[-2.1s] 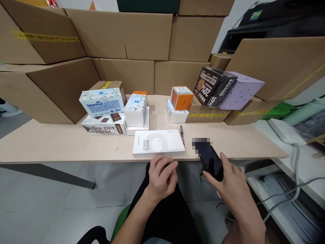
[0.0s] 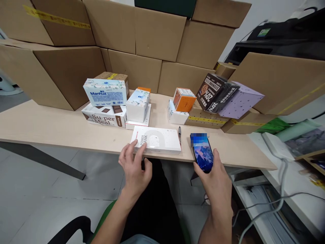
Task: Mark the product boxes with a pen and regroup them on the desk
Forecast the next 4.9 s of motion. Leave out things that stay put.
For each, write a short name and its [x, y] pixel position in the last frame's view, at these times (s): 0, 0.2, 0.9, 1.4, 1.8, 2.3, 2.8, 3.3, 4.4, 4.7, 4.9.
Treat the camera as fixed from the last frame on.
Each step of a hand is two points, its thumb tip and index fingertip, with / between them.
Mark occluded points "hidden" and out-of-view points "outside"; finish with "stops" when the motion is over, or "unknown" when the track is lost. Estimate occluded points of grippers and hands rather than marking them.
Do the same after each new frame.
white power bank box: [156, 140] [156, 140] [157, 153] [169, 107] [166, 106] stops
blue and white Manhua tissue pack: [138, 105] [138, 105] [138, 105] [138, 106] [139, 104] [157, 141] [157, 139] [158, 140] [162, 141] [160, 145] [160, 145]
left hand: [145, 160]/[148, 146] [138, 158]/[144, 141] [132, 155]/[136, 144] [139, 125]/[129, 108] [144, 114]/[138, 100] [138, 153]/[137, 138] [142, 151]/[134, 128] [144, 146]/[135, 128] [146, 150]/[140, 127] [137, 153]/[141, 137] [132, 155]/[141, 139]
right hand: [196, 161]/[215, 149] [200, 159]/[214, 147] [183, 166]/[179, 151] [174, 117]/[185, 107] [163, 117]/[171, 109] [181, 145]/[176, 138] [176, 144]/[172, 139] [173, 145]/[174, 139] [182, 143]/[177, 142] [182, 140]/[177, 137] [188, 137]/[185, 132]

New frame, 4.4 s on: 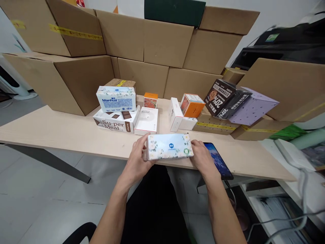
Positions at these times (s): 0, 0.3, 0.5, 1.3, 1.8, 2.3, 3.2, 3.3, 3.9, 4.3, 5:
black and clear pen: [191, 140] [191, 140] [191, 140] [191, 140] [191, 140] [191, 140] [223, 137] [234, 140] [199, 131] [198, 131] [216, 136]
left hand: [156, 156]/[150, 133] [146, 159]/[151, 143] [141, 162]/[151, 145] [145, 150]/[143, 139] [147, 148]/[148, 136] [153, 157]/[148, 145] [166, 156]/[170, 148] [167, 157]/[174, 149] [174, 159]/[179, 148] [174, 159]/[179, 149] [173, 157]/[176, 149]
right hand: [191, 149]/[186, 148] [191, 146]/[185, 143] [198, 143]/[194, 139] [182, 152]/[183, 145] [190, 150]/[186, 144] [197, 148]/[189, 147] [210, 135]/[212, 135] [219, 134]/[218, 134] [185, 128]/[183, 132] [184, 130]/[183, 135] [200, 130]/[198, 129]

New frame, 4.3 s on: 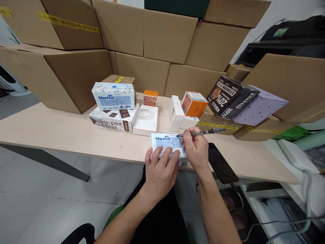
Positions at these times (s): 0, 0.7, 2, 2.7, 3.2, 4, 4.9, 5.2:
black smartphone: [221, 163] [221, 163] [217, 170] [196, 166] [187, 168] [217, 159] stops
black and clear pen: [201, 133] [221, 139] [192, 146] stops
blue and white Manhua tissue pack: [170, 146] [172, 147] [171, 149] [171, 149] [171, 149] [171, 148] [170, 151] [219, 90]
left hand: [175, 161]/[180, 151] [173, 159]/[177, 151] [190, 194]/[195, 185] [195, 179]/[188, 161] [189, 172]/[185, 165] [158, 161]/[154, 148] [145, 153]/[144, 143] [144, 152]/[146, 145]
right hand: [185, 131]/[184, 136] [203, 131]/[200, 130] [213, 178]/[227, 164] [180, 175]/[212, 161] [174, 174]/[205, 162] [212, 162]/[228, 151] [181, 167]/[185, 142] [214, 109]/[248, 90]

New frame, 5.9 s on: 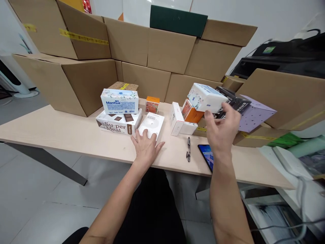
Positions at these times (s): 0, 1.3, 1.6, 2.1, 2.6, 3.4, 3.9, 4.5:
white power bank box: [150, 127] [164, 142] [165, 143] [165, 147] [158, 147] [161, 142] [165, 148] [166, 151]
left hand: [161, 142]/[154, 137] [142, 151]/[140, 137] [141, 152]/[142, 140] [136, 153]/[141, 141] [129, 151]/[133, 141] [140, 148]/[131, 131] [138, 148]/[139, 137] [137, 147]/[144, 148]
right hand: [207, 112]/[220, 102] [180, 153]/[185, 147] [182, 153]/[189, 142] [192, 154]/[187, 147] [185, 154]/[184, 149] [182, 154]/[186, 146] [188, 157]/[189, 146] [191, 148]/[191, 143]

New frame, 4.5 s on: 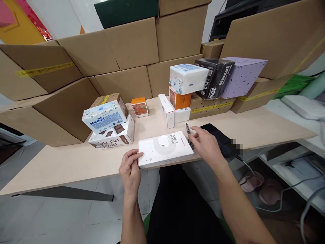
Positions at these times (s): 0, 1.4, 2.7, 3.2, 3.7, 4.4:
black smartphone: [219, 139] [219, 139] [219, 139] [216, 137] [223, 153] [188, 155]
black and clear pen: [189, 136] [208, 132] [188, 138] [195, 138] stops
white power bank box: [165, 149] [165, 146] hidden [161, 143] [163, 148] [163, 148]
left hand: [135, 157]/[143, 155] [153, 159]/[152, 151] unknown
right hand: [190, 136]/[189, 131] [193, 129]/[190, 131] [192, 136]/[183, 131] [216, 147]/[225, 132] [222, 164]/[235, 145] [188, 170]/[205, 151]

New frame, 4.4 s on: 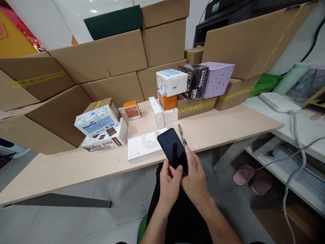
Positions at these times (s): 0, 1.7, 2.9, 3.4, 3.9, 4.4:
black smartphone: [173, 150] hidden [215, 130] stops
white power bank box: [147, 146] [149, 144] [145, 112] [147, 109] [147, 112] [147, 112]
small orange box: [132, 110] [132, 110] [130, 107] [130, 108] [135, 125] [151, 147]
left hand: [181, 164]/[179, 156] [144, 164]/[141, 148] [136, 112]/[131, 104] [137, 107]/[133, 104] [129, 126]/[124, 119] [137, 139]/[140, 134]

